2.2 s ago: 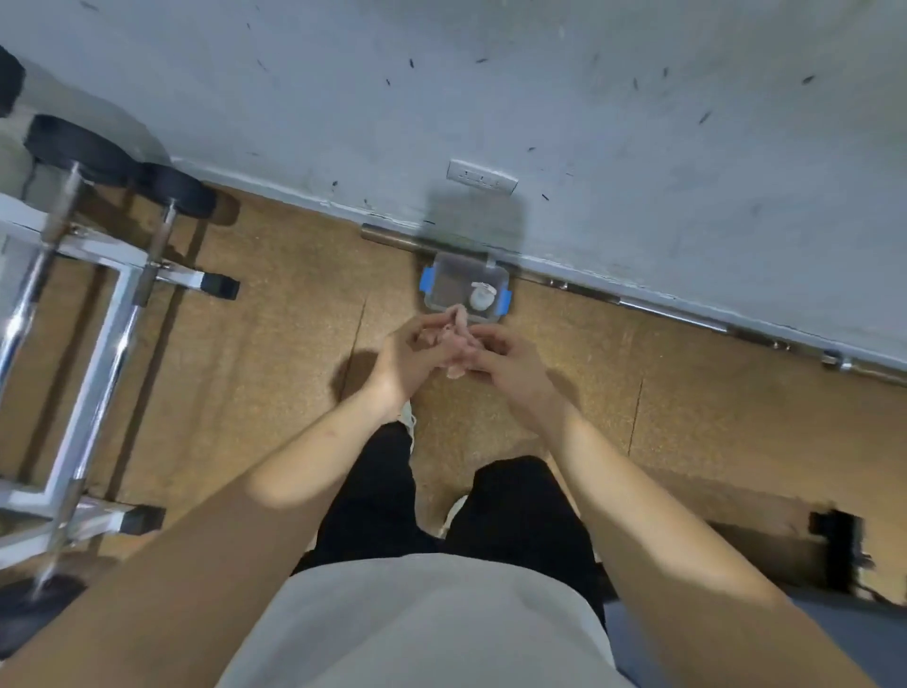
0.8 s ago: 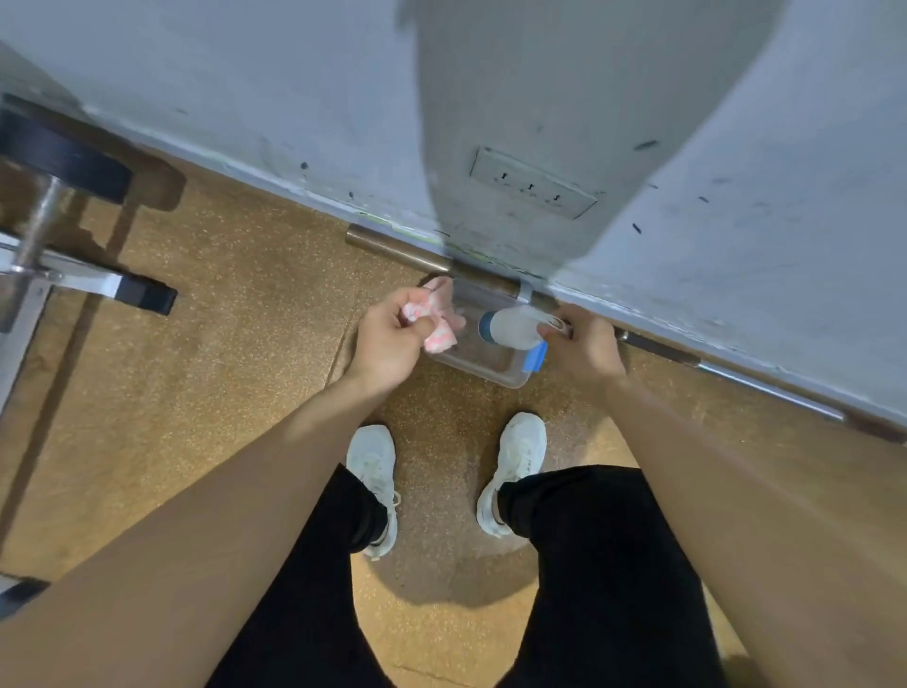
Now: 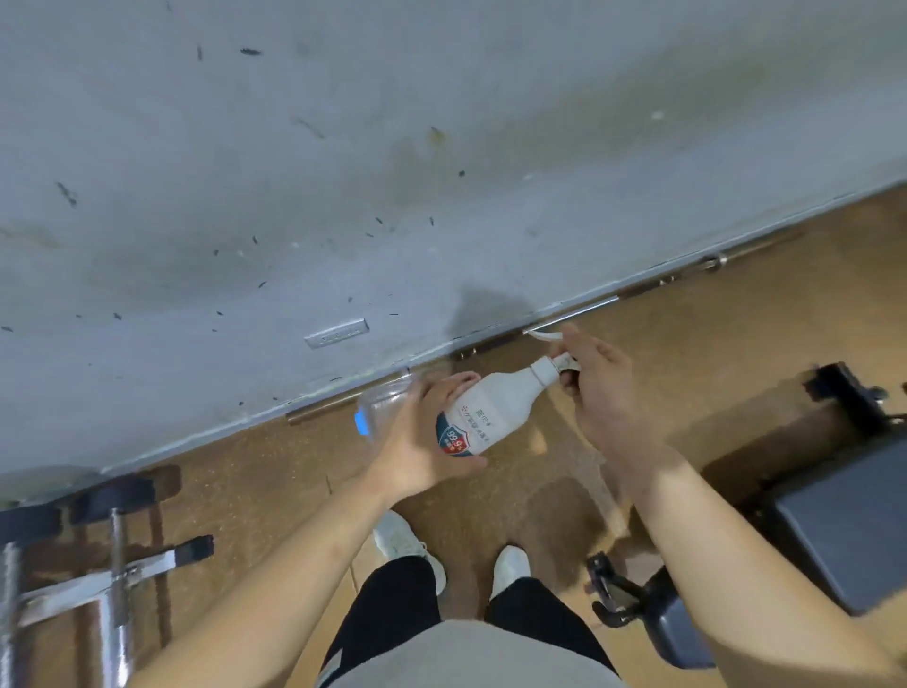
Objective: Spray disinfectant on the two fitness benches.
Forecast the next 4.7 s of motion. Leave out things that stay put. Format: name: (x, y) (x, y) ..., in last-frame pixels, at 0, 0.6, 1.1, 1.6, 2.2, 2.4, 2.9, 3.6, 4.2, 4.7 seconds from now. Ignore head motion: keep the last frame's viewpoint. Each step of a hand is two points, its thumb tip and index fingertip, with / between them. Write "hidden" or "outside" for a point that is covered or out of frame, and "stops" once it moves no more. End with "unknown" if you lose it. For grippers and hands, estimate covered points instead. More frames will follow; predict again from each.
white spray bottle with teal label: (496, 406) (827, 605) outside outside outside outside outside outside outside outside
left hand: (490, 466)/(477, 381) (786, 660)/(762, 562) outside outside outside outside outside outside outside outside
right hand: (565, 329)/(560, 357) (847, 533)/(855, 518) outside outside outside outside outside outside outside outside

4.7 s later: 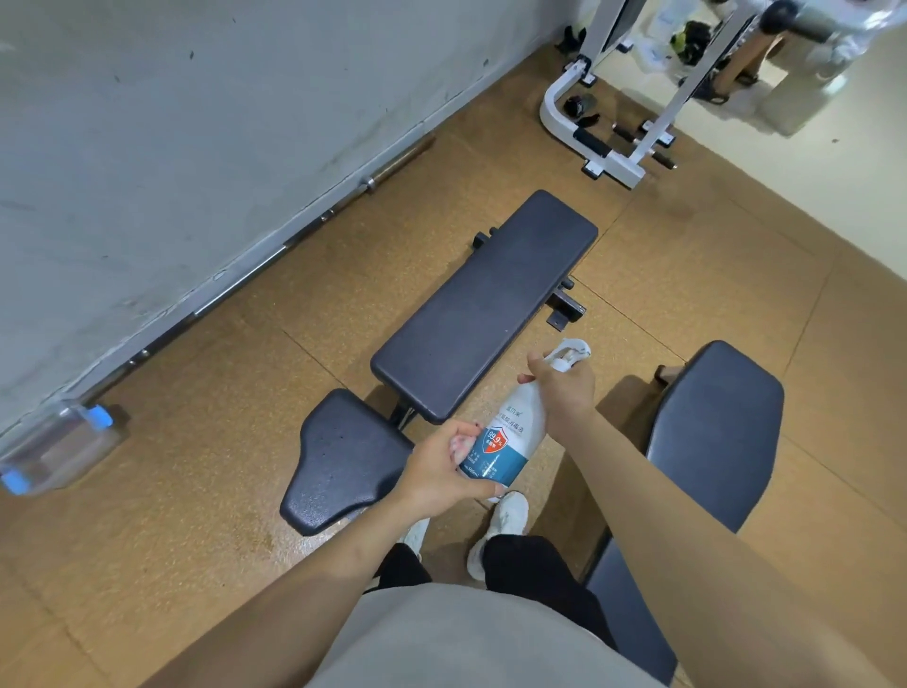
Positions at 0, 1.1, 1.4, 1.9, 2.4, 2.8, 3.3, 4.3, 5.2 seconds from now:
white spray bottle with teal label: (514, 428) (650, 298) (654, 268) (671, 235) (716, 216) (696, 176) (628, 151) (614, 167) (701, 86)
pink rag: (462, 447) (621, 318) (623, 281) (636, 246) (699, 223) (687, 190) (626, 173) (639, 190) (725, 99)
left hand: (505, 491)/(480, 435) (669, 342)/(626, 311) (671, 299)/(631, 275) (678, 264)/(644, 238) (749, 231)/(701, 220) (732, 192)/(689, 189) (666, 164)/(626, 169) (647, 160)/(627, 184) (725, 63)/(707, 98)
right hand: (530, 356)/(545, 359) (652, 228)/(651, 239) (656, 211)/(659, 217) (676, 185)/(684, 188) (704, 169)/(715, 170) (673, 132)/(677, 135) (585, 114)/(585, 116) (576, 176)/(567, 176) (678, 91)/(667, 95)

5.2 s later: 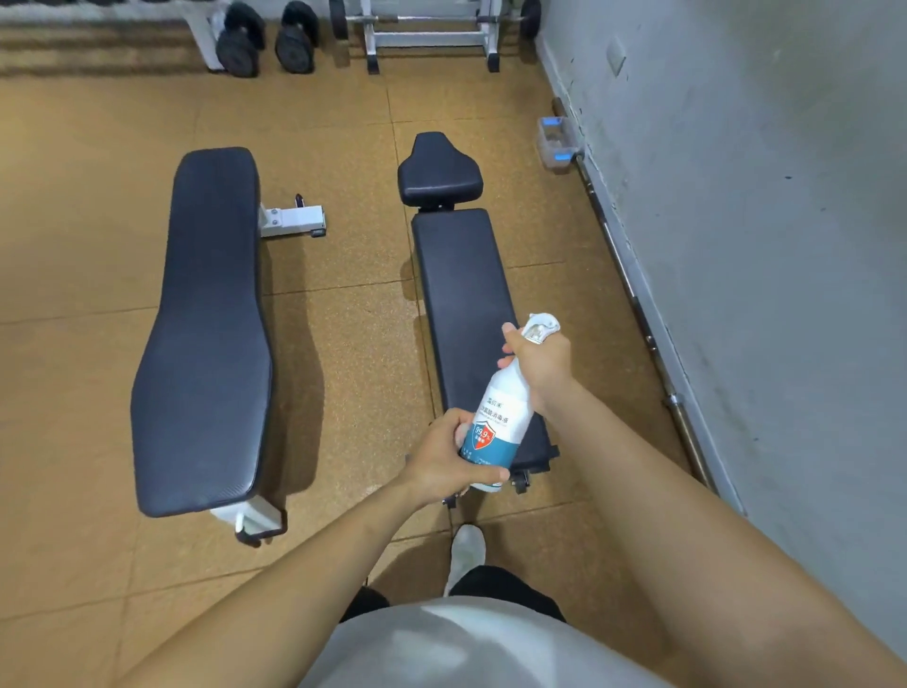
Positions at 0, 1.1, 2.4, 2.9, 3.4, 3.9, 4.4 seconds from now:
white spray bottle with teal label: (502, 416) (329, 560) outside outside outside outside outside
pink rag: (462, 434) (277, 579) outside outside outside outside outside
left hand: (512, 477)/(484, 431) (320, 645)/(313, 572) outside outside outside outside outside
right hand: (504, 327)/(512, 339) (355, 449)/(365, 453) outside outside outside outside outside

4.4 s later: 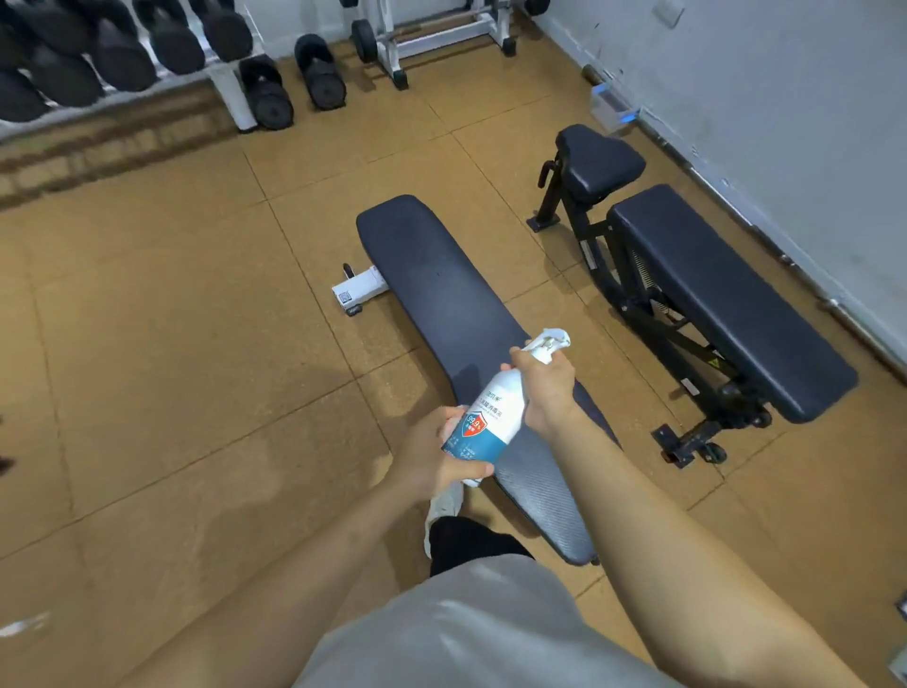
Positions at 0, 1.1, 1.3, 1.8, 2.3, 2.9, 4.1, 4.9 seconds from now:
white spray bottle with teal label: (492, 414) (321, 226) (313, 212) (310, 157) (306, 149) (318, 195) (420, 422) (419, 430)
pink rag: (449, 427) (277, 225) (270, 214) (270, 143) (273, 135) (295, 173) (414, 377) (408, 386)
left hand: (497, 471)/(470, 421) (285, 242)/(307, 230) (277, 235)/(293, 215) (272, 156)/(292, 155) (261, 147)/(293, 146) (268, 192)/(314, 189) (369, 405)/(423, 399) (357, 413)/(410, 413)
right hand: (508, 353)/(520, 349) (353, 196)/(365, 194) (341, 180)/(355, 183) (343, 146)/(355, 144) (343, 136)/(355, 138) (363, 191)/(369, 196) (484, 444)/(484, 466) (488, 456)/(489, 462)

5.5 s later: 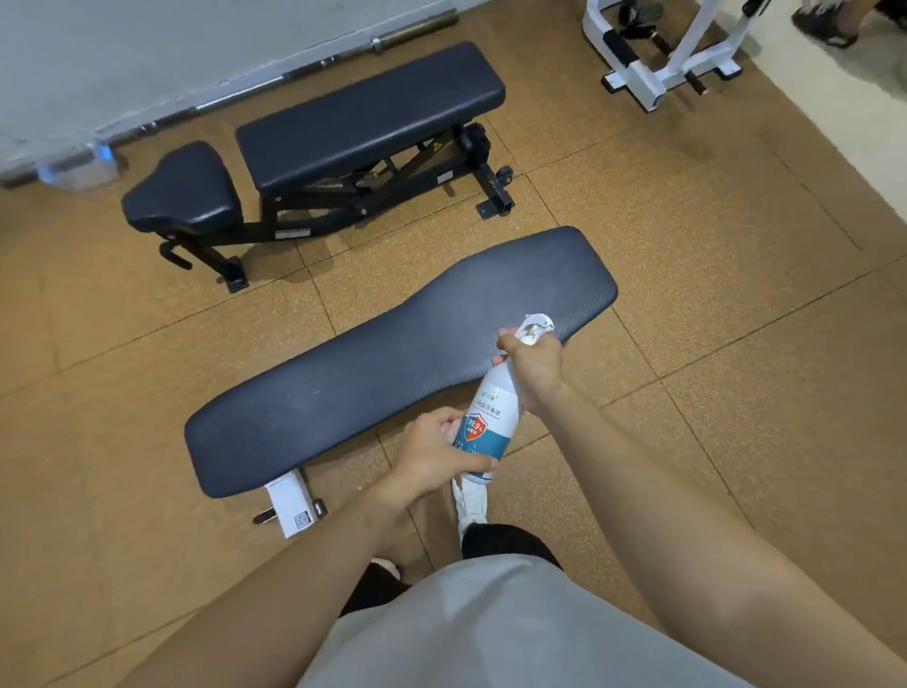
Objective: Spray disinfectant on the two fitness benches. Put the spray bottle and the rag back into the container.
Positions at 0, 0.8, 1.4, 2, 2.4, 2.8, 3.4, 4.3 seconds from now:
white spray bottle with teal label: (493, 410) (299, 488) (103, 629) outside outside outside outside outside
pink rag: (452, 430) (288, 523) (121, 656) (13, 603) outside outside outside outside
left hand: (497, 462)/(473, 424) (318, 550)/(291, 514) outside/(116, 646) outside/(5, 586) outside outside outside outside
right hand: (502, 334)/(509, 337) (272, 417)/(285, 405) (68, 547)/(78, 551) outside outside outside outside outside

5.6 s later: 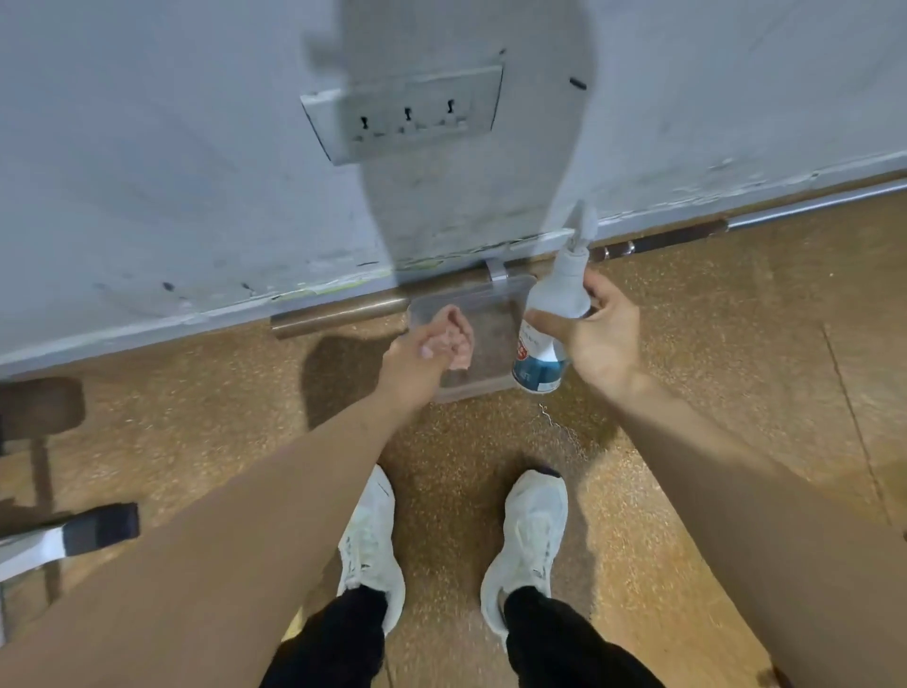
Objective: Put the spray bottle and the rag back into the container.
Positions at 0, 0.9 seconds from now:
white spray bottle with teal label: (553, 315) (518, 321)
left hand: (449, 346)/(451, 326) (520, 283)/(519, 283)
right hand: (528, 320)/(561, 282) (507, 343)/(523, 295)

